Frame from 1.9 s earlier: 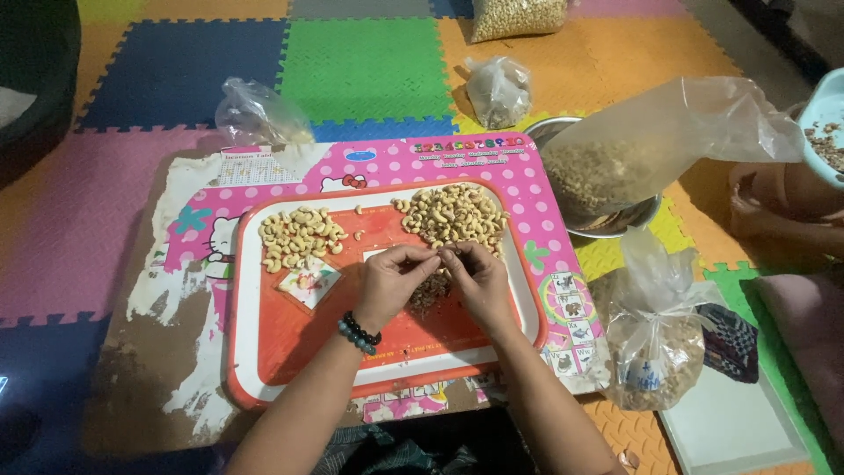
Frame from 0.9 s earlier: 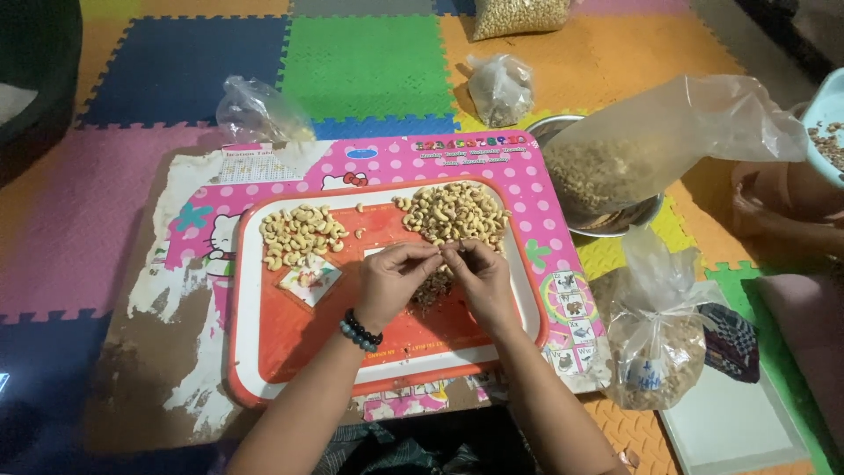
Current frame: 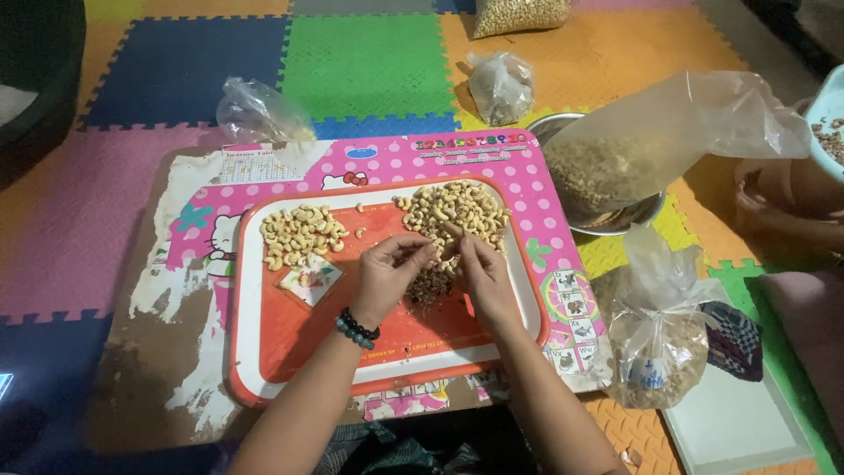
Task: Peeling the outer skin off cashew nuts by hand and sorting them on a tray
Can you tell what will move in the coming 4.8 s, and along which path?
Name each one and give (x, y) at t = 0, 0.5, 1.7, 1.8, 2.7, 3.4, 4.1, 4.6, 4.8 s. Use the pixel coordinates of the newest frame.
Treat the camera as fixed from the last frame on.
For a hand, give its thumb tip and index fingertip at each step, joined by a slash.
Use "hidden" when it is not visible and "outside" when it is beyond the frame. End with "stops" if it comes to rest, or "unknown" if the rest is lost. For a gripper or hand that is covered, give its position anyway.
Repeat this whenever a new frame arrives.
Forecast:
small peeling knife: (451, 247) (448, 249) (449, 249) (446, 249) (448, 252) (452, 255) (460, 249) (505, 310) (506, 314)
left hand: (433, 247)/(431, 240) (423, 242)/(424, 240) (419, 242)/(424, 234) (421, 243)/(427, 233) (429, 253)/(424, 233) (425, 243)/(429, 247) (371, 223)/(367, 204) (399, 214)/(396, 205) (396, 215)/(401, 213)
right hand: (464, 239)/(445, 232) (442, 256)/(440, 229) (450, 247)/(442, 229) (438, 257)/(436, 232) (437, 257)/(432, 233) (447, 255)/(439, 238) (454, 247)/(449, 225) (429, 283)/(422, 271) (435, 276)/(427, 260)

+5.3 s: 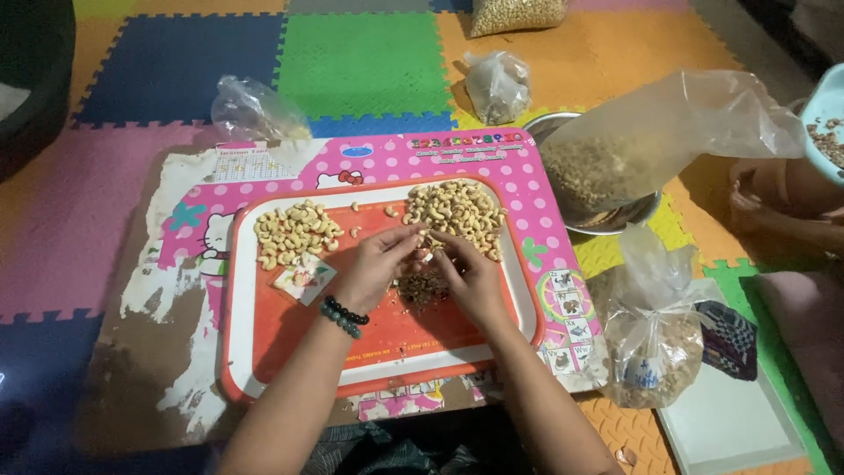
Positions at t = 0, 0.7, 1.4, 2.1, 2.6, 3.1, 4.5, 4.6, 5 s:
small peeling knife: (446, 255) (445, 254) (444, 257) (445, 256) (446, 257) (507, 297) (508, 301) (510, 299) (447, 255)

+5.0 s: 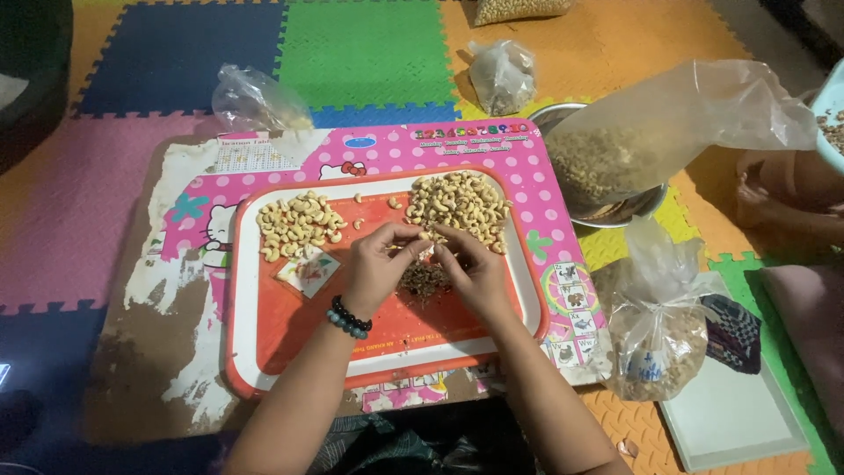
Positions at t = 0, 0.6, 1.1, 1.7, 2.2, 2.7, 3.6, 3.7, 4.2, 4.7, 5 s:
small peeling knife: (448, 248) (448, 248) (449, 246) (469, 231) (470, 234) (450, 244) (513, 291) (515, 292) (512, 295) (447, 246) (449, 247)
left hand: (426, 243)/(418, 229) (419, 229)/(420, 231) (415, 227)/(423, 228) (392, 228)/(391, 227) (432, 241)/(438, 235) (426, 234)/(429, 227) (435, 242)/(431, 232) (435, 242)/(430, 230) (435, 244)/(428, 230) (426, 236)/(428, 225) (423, 235)/(425, 226)
right hand: (436, 249)/(435, 226) (440, 245)/(436, 226) (441, 244)/(438, 224) (467, 229)/(463, 214) (470, 227)/(466, 211) (438, 246)/(435, 227) (444, 244)/(434, 233) (447, 244)/(434, 233) (443, 244)/(433, 233) (437, 250)/(434, 226) (437, 250)/(434, 228)

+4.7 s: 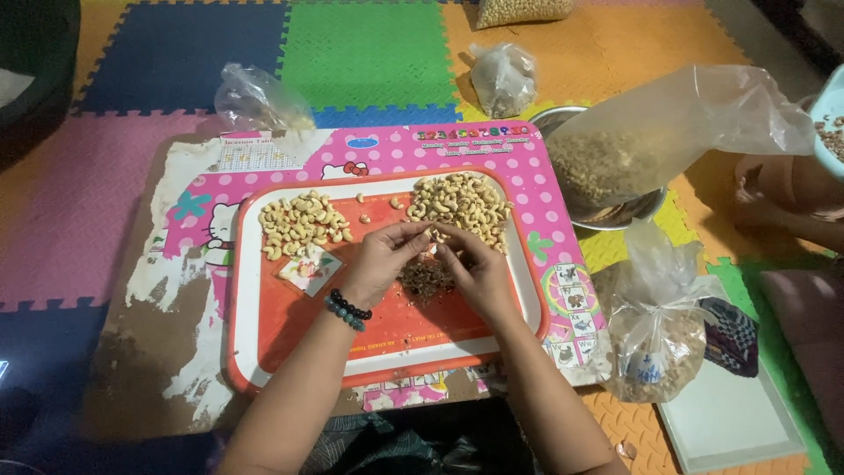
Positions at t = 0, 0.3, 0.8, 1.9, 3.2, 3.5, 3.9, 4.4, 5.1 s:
small peeling knife: (448, 245) (451, 246) (513, 297) (449, 249) (449, 252) (446, 250) (462, 239) (475, 233) (462, 238)
cashew nut: (433, 234) (432, 233) (430, 233) (425, 233) (422, 238) (421, 235) (414, 232) hidden hidden
left hand: (427, 235)/(429, 224) (424, 234)/(426, 226) (425, 236)/(428, 228) (418, 226)/(424, 228) (417, 229)/(424, 231) (416, 221)/(422, 234) (413, 224)/(412, 230) (433, 260)/(431, 261) (425, 241)/(420, 218)
right hand: (438, 249)/(436, 225) (438, 249)/(435, 227) (442, 250)/(436, 232) (439, 252)/(433, 234) (448, 254)/(437, 234) (437, 254)/(430, 232) (456, 243)/(452, 222) (470, 229)/(468, 214) (452, 239)/(449, 219)

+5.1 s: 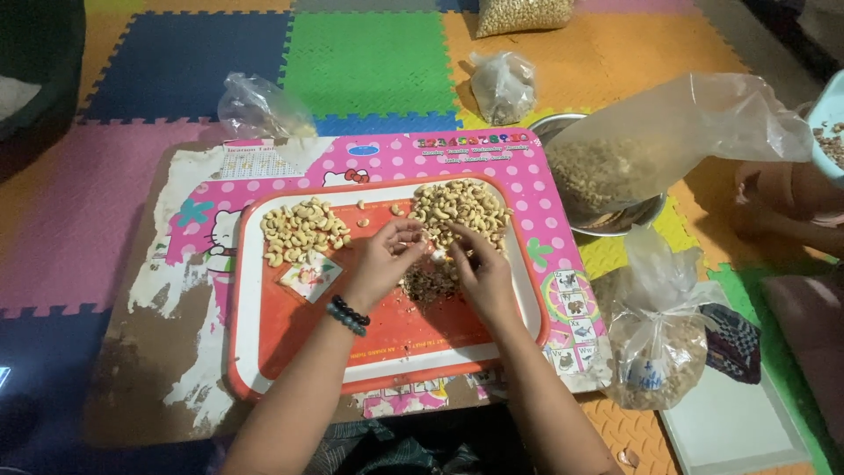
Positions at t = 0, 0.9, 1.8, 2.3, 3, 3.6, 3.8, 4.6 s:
small peeling knife: (462, 244) (448, 250) (448, 252) (509, 304) (454, 250) (444, 255) stops
right hand: (452, 245)/(449, 225) (439, 255)/(435, 232) (436, 254)/(434, 232) (441, 254)/(437, 235) (449, 253)/(446, 232) (434, 258)/(429, 240) stops

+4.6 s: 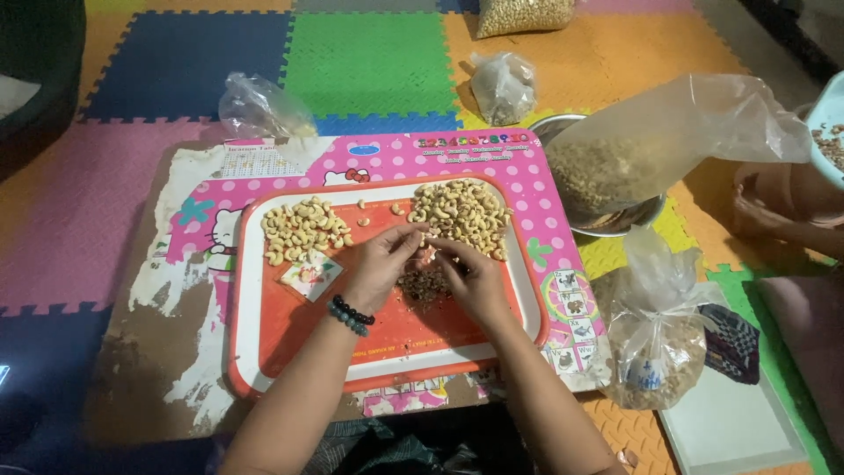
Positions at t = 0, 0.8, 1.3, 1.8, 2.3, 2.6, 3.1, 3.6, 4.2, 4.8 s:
small peeling knife: (446, 256) (446, 253) (510, 299) (514, 298) (450, 254) (449, 254) (514, 298) (449, 252) stops
left hand: (418, 231)/(426, 226) (419, 237)/(425, 234) (422, 236)/(429, 238) (422, 238)/(428, 242) (425, 239)/(430, 235) (425, 241)/(430, 241) (430, 247)/(433, 247) (425, 241)/(430, 235) stops
right hand: (437, 257)/(429, 241) (434, 255)/(431, 232) (444, 251)/(433, 233) (448, 251)/(434, 239) (441, 256)/(438, 236) (439, 256)/(436, 237) (451, 250)/(436, 238) (438, 255)/(438, 231) (450, 252)/(446, 230) (439, 256)/(438, 234)

